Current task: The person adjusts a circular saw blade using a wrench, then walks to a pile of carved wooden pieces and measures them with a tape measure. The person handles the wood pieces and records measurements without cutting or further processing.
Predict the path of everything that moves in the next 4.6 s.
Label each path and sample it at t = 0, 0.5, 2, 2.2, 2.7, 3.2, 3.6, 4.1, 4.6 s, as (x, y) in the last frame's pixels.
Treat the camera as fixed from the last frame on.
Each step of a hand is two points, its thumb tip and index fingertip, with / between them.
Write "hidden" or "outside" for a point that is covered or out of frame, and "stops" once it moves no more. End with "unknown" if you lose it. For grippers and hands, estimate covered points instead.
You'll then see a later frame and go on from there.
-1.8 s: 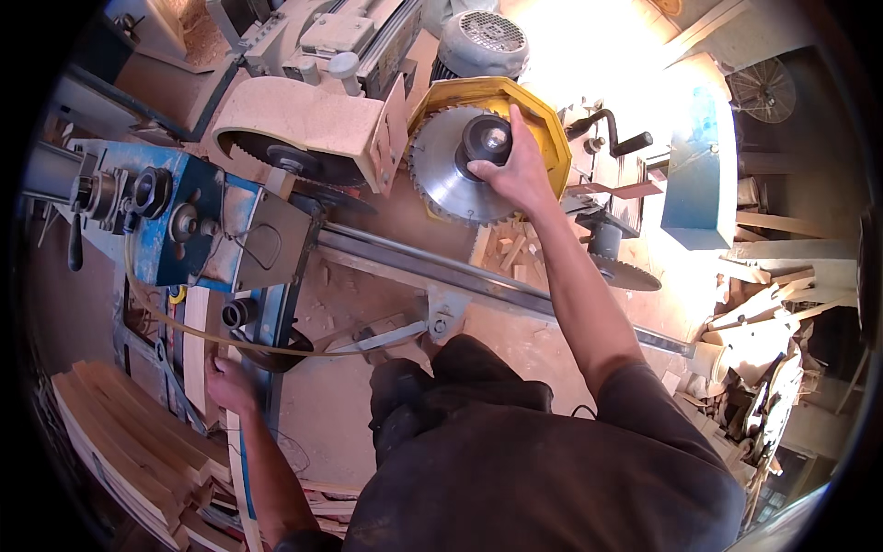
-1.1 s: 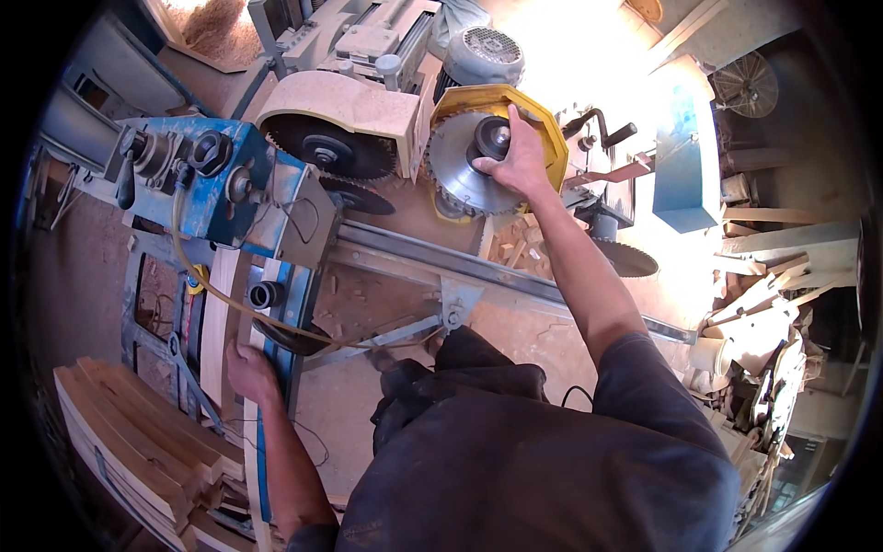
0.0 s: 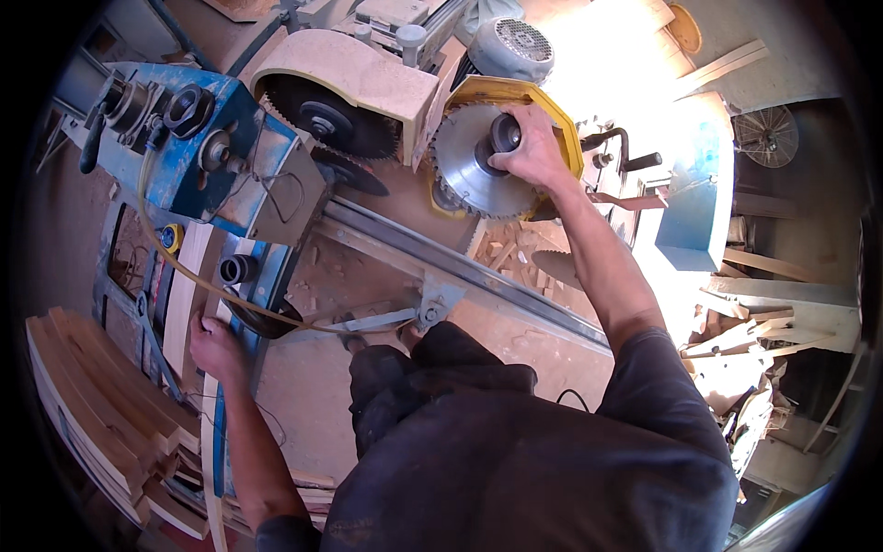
black cylindrical spacer sleeve: (237, 269) (237, 269) (237, 269) (242, 274) (272, 278) (521, 228) (557, 167) (543, 218) (542, 151)
dark round blade flange: (505, 134) (506, 138) (496, 155) stops
left hand: (205, 320)/(198, 309) (204, 319)/(196, 311) (214, 311)/(209, 302) (220, 313)/(216, 305) (229, 312)/(223, 302) (226, 310)/(225, 305) (209, 317)/(203, 313) (200, 327)/(196, 328) (201, 326)/(201, 327)
right hand: (495, 163)/(503, 111) (497, 162)/(517, 104) (286, 291)/(233, 261) (265, 278)/(229, 258) (277, 283)/(270, 266) (503, 239)/(518, 221) (541, 178)/(557, 159) (525, 226)/(540, 209) (529, 164)/(539, 143)

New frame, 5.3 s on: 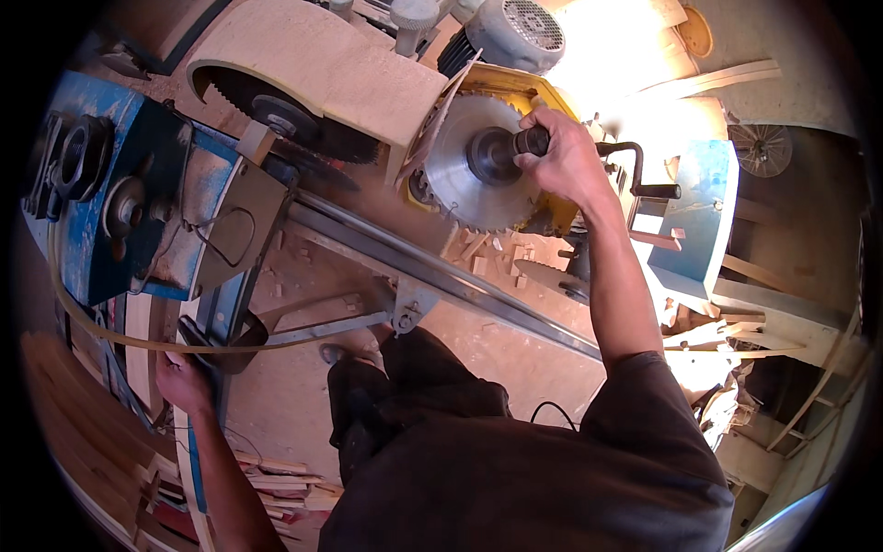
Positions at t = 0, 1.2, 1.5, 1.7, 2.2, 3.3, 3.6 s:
left hand: (168, 343)/(167, 340) (167, 340)/(170, 336) (170, 335)/(170, 331) (170, 343)/(171, 340) (176, 339)/(179, 336) (208, 344)/(197, 331) (201, 353)/(193, 339)
right hand: (523, 159)/(529, 131) (523, 165)/(522, 126) (532, 161)/(528, 127) (528, 152)/(526, 123) (528, 151)/(523, 126) (501, 247)/(507, 213) (443, 317)/(442, 281)

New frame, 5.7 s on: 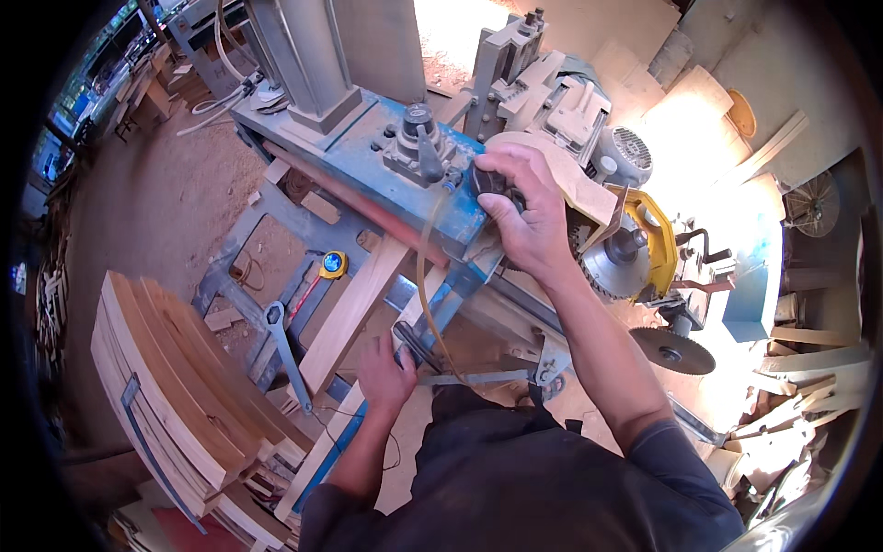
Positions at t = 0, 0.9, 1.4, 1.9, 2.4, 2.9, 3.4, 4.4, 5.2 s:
black hex arbor nut: (488, 179) (672, 356) (646, 237) stops
left hand: (403, 352)/(388, 332) (384, 354)/(371, 340) (379, 349)/(365, 336) (382, 351)/(370, 336) (381, 353)/(368, 336) (382, 353)/(369, 333) stops
right hand: (487, 199)/(486, 164) (698, 354)/(682, 317) (642, 246)/(649, 219) (640, 243)/(648, 208) (637, 246)/(644, 224) stops

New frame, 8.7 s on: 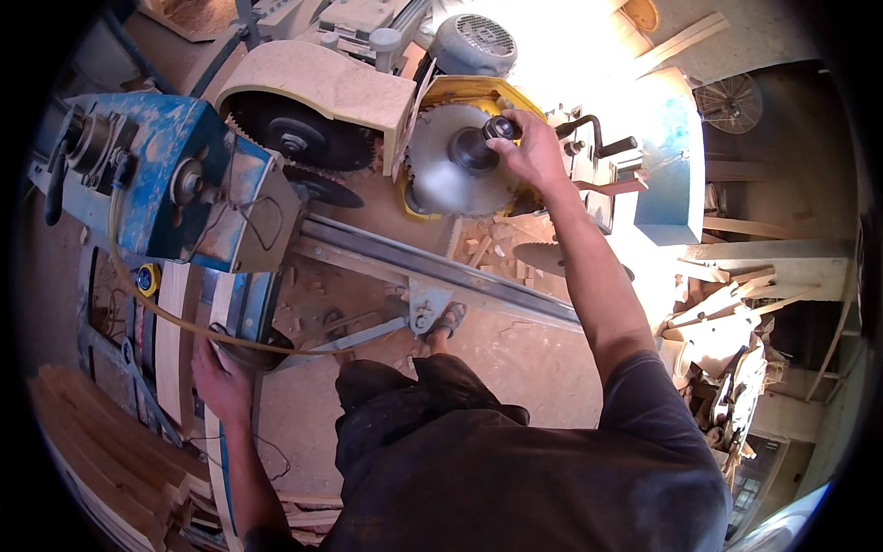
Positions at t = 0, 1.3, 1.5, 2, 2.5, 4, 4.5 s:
right hand: (492, 143)/(505, 119) (497, 143)/(504, 120) (494, 141)/(509, 118) (500, 147)/(503, 117) (498, 143)/(509, 114) (500, 128)/(488, 112) (497, 139)/(502, 112)

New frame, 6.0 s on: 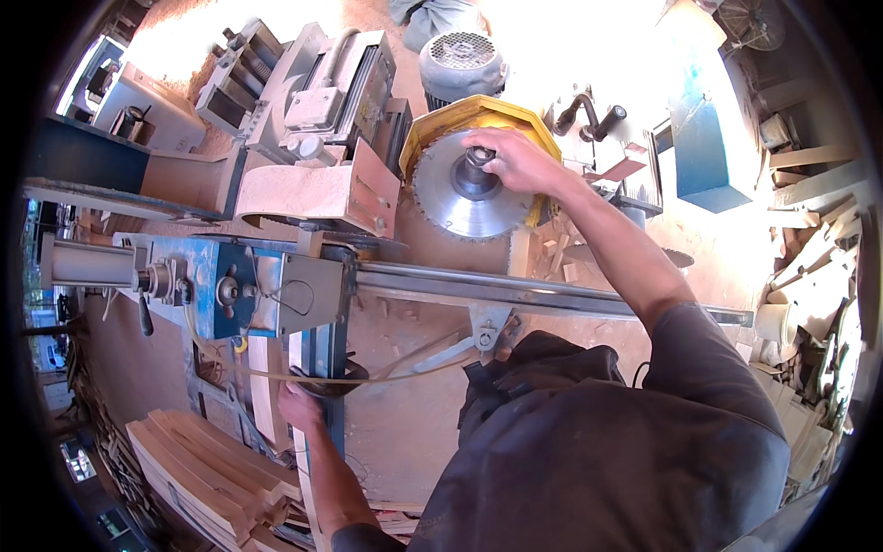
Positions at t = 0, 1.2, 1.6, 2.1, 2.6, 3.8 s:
right hand: (486, 168)/(466, 143) (480, 168)/(478, 137) (481, 170)/(475, 133) (474, 165)/(470, 134) (470, 166)/(489, 138) (484, 166)/(478, 134)

